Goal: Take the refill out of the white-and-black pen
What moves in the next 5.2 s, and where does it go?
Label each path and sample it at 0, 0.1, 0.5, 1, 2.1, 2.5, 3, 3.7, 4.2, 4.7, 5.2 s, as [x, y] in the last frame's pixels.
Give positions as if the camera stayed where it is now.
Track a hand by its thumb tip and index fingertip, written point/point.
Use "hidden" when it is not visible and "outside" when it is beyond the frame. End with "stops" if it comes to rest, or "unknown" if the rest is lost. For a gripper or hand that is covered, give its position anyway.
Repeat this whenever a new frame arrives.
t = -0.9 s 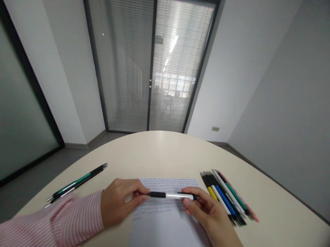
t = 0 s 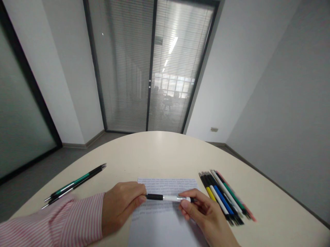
white-and-black pen barrel: [169, 198] [168, 198] [171, 195] [171, 195] [171, 195] [173, 193] [174, 190] [174, 191] [173, 193] [174, 191] [175, 191]
metal pen tip cone: [147, 193] [147, 193] [148, 191] [147, 191] [146, 193] [143, 190] [135, 179] [141, 197] stops
small metal pen spring: hidden hidden hidden hidden hidden [149, 188] [151, 186] [151, 186] [143, 190] [140, 187] [137, 183]
left hand: [143, 195]/[141, 206] [143, 193]/[137, 208] [143, 192]/[147, 189] [144, 190]/[145, 194] [145, 195]/[147, 192] [144, 195]/[138, 191] [138, 182]/[138, 183] [141, 196]/[150, 182] [145, 193]/[143, 191] [139, 178]/[136, 182] [134, 173]/[137, 178]
right hand: [181, 198]/[180, 198] [181, 199]/[179, 198] [183, 196]/[183, 193] [183, 196]/[181, 194] [183, 196]/[182, 193] [184, 195]/[182, 190] [186, 193]/[183, 189] [185, 194]/[182, 191] [184, 194]/[182, 191] [184, 193]/[182, 191] [186, 192]/[182, 190]

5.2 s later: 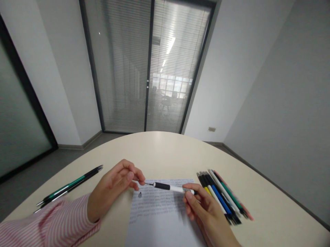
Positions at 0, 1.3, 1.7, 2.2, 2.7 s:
small metal pen spring: [136, 180] [148, 199] stops
thin black pen refill: [149, 184] [147, 189] [145, 192] [131, 193] [153, 201]
left hand: [133, 171]/[136, 176] [143, 190]/[144, 189] [141, 192]/[142, 194] [112, 193]/[114, 193] [139, 236]/[150, 236]

